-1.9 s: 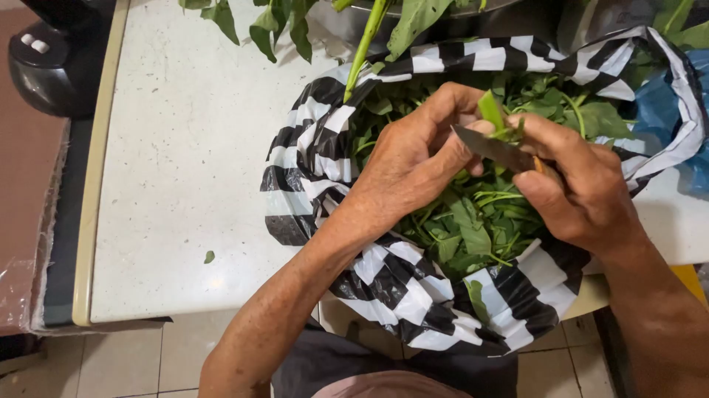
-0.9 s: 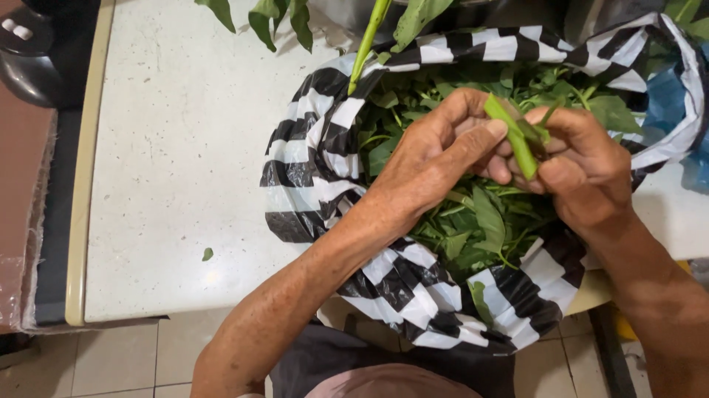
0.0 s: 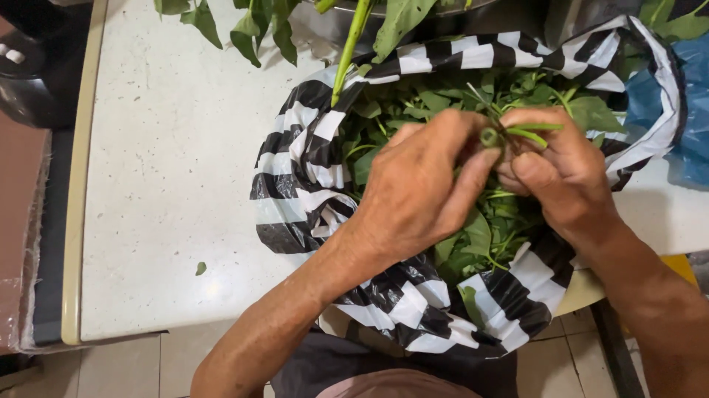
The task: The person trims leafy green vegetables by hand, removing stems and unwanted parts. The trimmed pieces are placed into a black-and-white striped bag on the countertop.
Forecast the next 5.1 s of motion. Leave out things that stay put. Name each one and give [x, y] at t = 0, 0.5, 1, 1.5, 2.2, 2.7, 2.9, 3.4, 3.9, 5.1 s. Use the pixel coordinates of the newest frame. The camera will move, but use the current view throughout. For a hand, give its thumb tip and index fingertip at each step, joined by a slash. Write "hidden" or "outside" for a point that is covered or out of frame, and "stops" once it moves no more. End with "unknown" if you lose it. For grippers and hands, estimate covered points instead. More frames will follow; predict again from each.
small knife with wooden handle: [487, 108] [481, 95] [538, 139] [491, 150] [483, 129] [475, 138] [475, 136] [470, 140] [470, 131] [469, 95]
thick green stem piece: [492, 138] [476, 127] [457, 113] [455, 98] [484, 119] [482, 126] [484, 126] [482, 129] [485, 130] [502, 139]
left hand: [486, 155]/[474, 134] [530, 192]/[543, 183] [437, 98]/[458, 103] [430, 88]/[450, 96] [459, 113]/[476, 112] [460, 113]/[475, 130] [463, 118]/[476, 132] [459, 121]/[468, 142] [465, 125]/[476, 137] [488, 185]/[484, 188]
right hand: [526, 162]/[508, 125] [513, 129]/[496, 106] [550, 152]/[522, 123] [517, 172]/[503, 125] [519, 158]/[512, 110] [509, 154]/[505, 107] [510, 156]/[500, 109] [511, 163]/[505, 116] [509, 158]/[501, 119] [524, 128]/[511, 82]

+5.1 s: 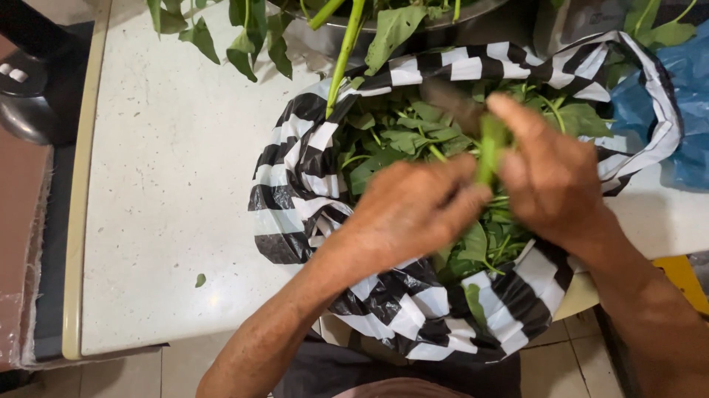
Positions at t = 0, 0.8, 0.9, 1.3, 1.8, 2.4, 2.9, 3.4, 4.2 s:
small knife with wooden handle: [460, 107] [465, 142] [480, 127] [473, 111] [554, 118] [520, 156] [574, 138] [490, 206] [486, 174]
thick green stem piece: [490, 149] [451, 196] stops
forked green stem: hidden [438, 159] [438, 159] [451, 151] [471, 140] [485, 149] [510, 127] [483, 149] [459, 118]
left hand: [478, 194]/[476, 197] [388, 141]/[378, 137] [389, 136]/[380, 126] [430, 160]/[444, 142] [464, 148]/[461, 134] [473, 160]/[478, 118] [429, 116]/[449, 88] [463, 145]/[491, 155] [436, 111]/[461, 126]
right hand: [513, 138]/[499, 95] [514, 161]/[501, 142] [525, 151]/[509, 129] [523, 137]/[507, 113] [591, 151]/[544, 122] [557, 177]/[501, 135] [593, 151]/[556, 122] [513, 207]/[512, 171] [507, 184]/[502, 150]

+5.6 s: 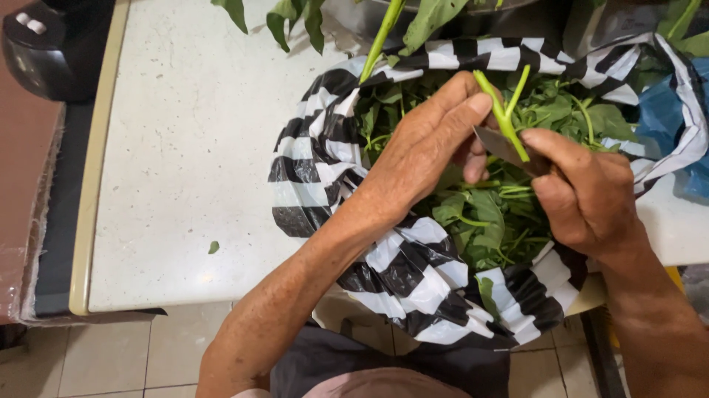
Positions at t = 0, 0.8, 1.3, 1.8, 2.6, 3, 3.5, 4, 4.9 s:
small knife with wooden handle: [507, 150] [513, 134] [539, 99] [554, 107] [509, 114] [508, 113] [551, 152] [538, 175] [528, 193]
forked green stem: [503, 117] [545, 144] [596, 133] [532, 142] stops
short green stem piece: [496, 170] [496, 170] [496, 170] [496, 170] [496, 170] [496, 170] [510, 156] [516, 163] [505, 165]
left hand: [479, 99]/[489, 130] [518, 143]/[531, 143] [520, 163]/[503, 181] [445, 136]/[435, 137] [457, 164]/[458, 142] [462, 181]/[467, 167] [481, 176]/[472, 157] [502, 175]/[506, 150] [492, 174]/[497, 156]
right hand: [544, 171]/[536, 137] [549, 157]/[543, 121] [572, 150]/[565, 114] [597, 150]/[557, 113] [553, 137]/[542, 113] [548, 135]/[539, 109] [584, 143]/[553, 118] [582, 196]/[534, 159] [579, 206]/[535, 171]

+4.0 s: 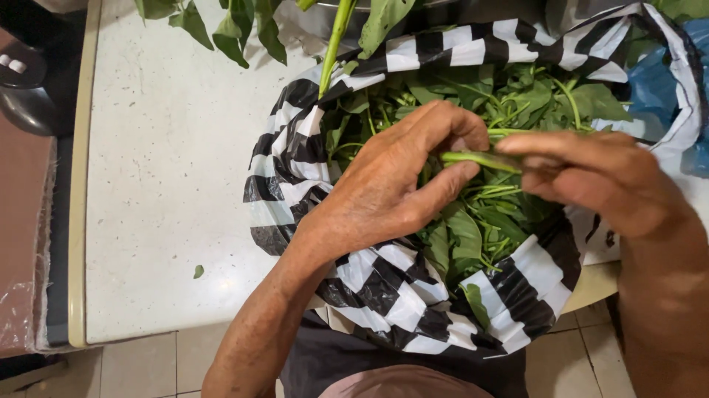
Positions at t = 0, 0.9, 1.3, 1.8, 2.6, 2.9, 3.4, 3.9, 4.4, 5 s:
small knife with wooden handle: [521, 163] [512, 182] [515, 168] [518, 148] [496, 165] [492, 157] [496, 137] [490, 142] [489, 132] [496, 117]
short green stem piece: [479, 159] [471, 162] [474, 161] [492, 135] [487, 135] [485, 133] [500, 129] [504, 143] [523, 157] [477, 153]
left hand: [474, 170]/[475, 143] [462, 170]/[467, 150] [466, 168]/[468, 150] [453, 125]/[453, 119] [462, 123]/[467, 128] [457, 119]/[468, 122] [465, 127]/[473, 133] [468, 137]/[474, 137] [484, 158]/[488, 157] [394, 148]/[404, 146]
right hand: [566, 180]/[515, 146] [564, 191]/[518, 158] [551, 179]/[507, 151] [555, 169]/[518, 133] [523, 171]/[516, 134] [520, 168]/[513, 123] [526, 151]/[517, 110] [530, 165]/[515, 129] [533, 161]/[518, 128] [546, 152]/[521, 115]

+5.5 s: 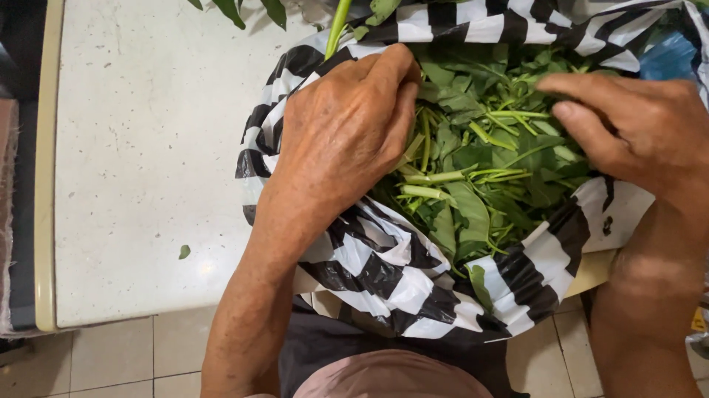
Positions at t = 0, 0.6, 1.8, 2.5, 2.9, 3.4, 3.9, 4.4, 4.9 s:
small knife with wooden handle: [521, 84] [553, 61] [566, 28] [579, 25] [566, 26] [571, 42] [575, 57] [473, 219] [591, 102]
pile of trimmed greens: [482, 149] [490, 144] [490, 162] [490, 146] [481, 148] [457, 153] [467, 153] [488, 154] [497, 152]
left hand: [406, 84]/[397, 82] [453, 174]/[458, 161] [461, 129]/[519, 94] [401, 130]/[427, 94] [357, 172]/[408, 121] [405, 65]/[424, 42] [358, 57]/[391, 24] [400, 86]/[426, 52] [436, 134]/[454, 93]
right hand: [556, 102]/[544, 80] [592, 82]/[576, 70] [605, 61]/[594, 38] [604, 53]/[586, 16] [606, 65]/[594, 41] [515, 152]/[499, 132] [598, 79]/[589, 64] [532, 226]/[499, 198] [615, 127]/[613, 104]

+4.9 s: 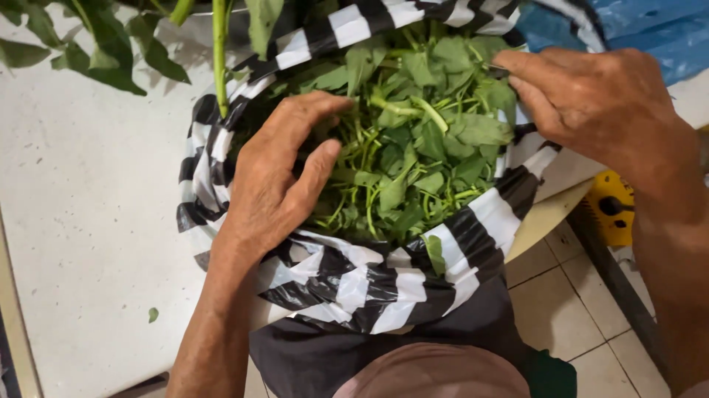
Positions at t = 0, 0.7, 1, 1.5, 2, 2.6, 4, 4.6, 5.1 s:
small knife with wooden handle: [490, 66] [435, 217] [461, 168] [506, 85] [500, 239] [509, 127] [471, 182] [529, 124] [468, 124]
pile of trimmed greens: [415, 138] [405, 135] [405, 139] [407, 138] [407, 131] [410, 137] [399, 138] [415, 128] [421, 130]
black-and-white striped plastic bag: [377, 166] [377, 166] [377, 166] [377, 166] [377, 166] [377, 166] [346, 173] [377, 163] [377, 163]
left hand: [338, 142]/[344, 100] [321, 133]/[333, 100] [357, 151]/[365, 137] [355, 154]/[358, 139] [377, 191]/[367, 185] [342, 148]/[340, 144] [258, 108]/[264, 90] [396, 212]/[395, 202] [388, 181]/[396, 173]
right hand: [518, 83]/[509, 63] [498, 229]/[459, 200] [484, 107]/[462, 89] [533, 119]/[512, 94] [592, 260]/[536, 218] [574, 155]/[551, 124] [537, 198]/[501, 172] [578, 134]/[546, 113] [534, 152]/[500, 122]

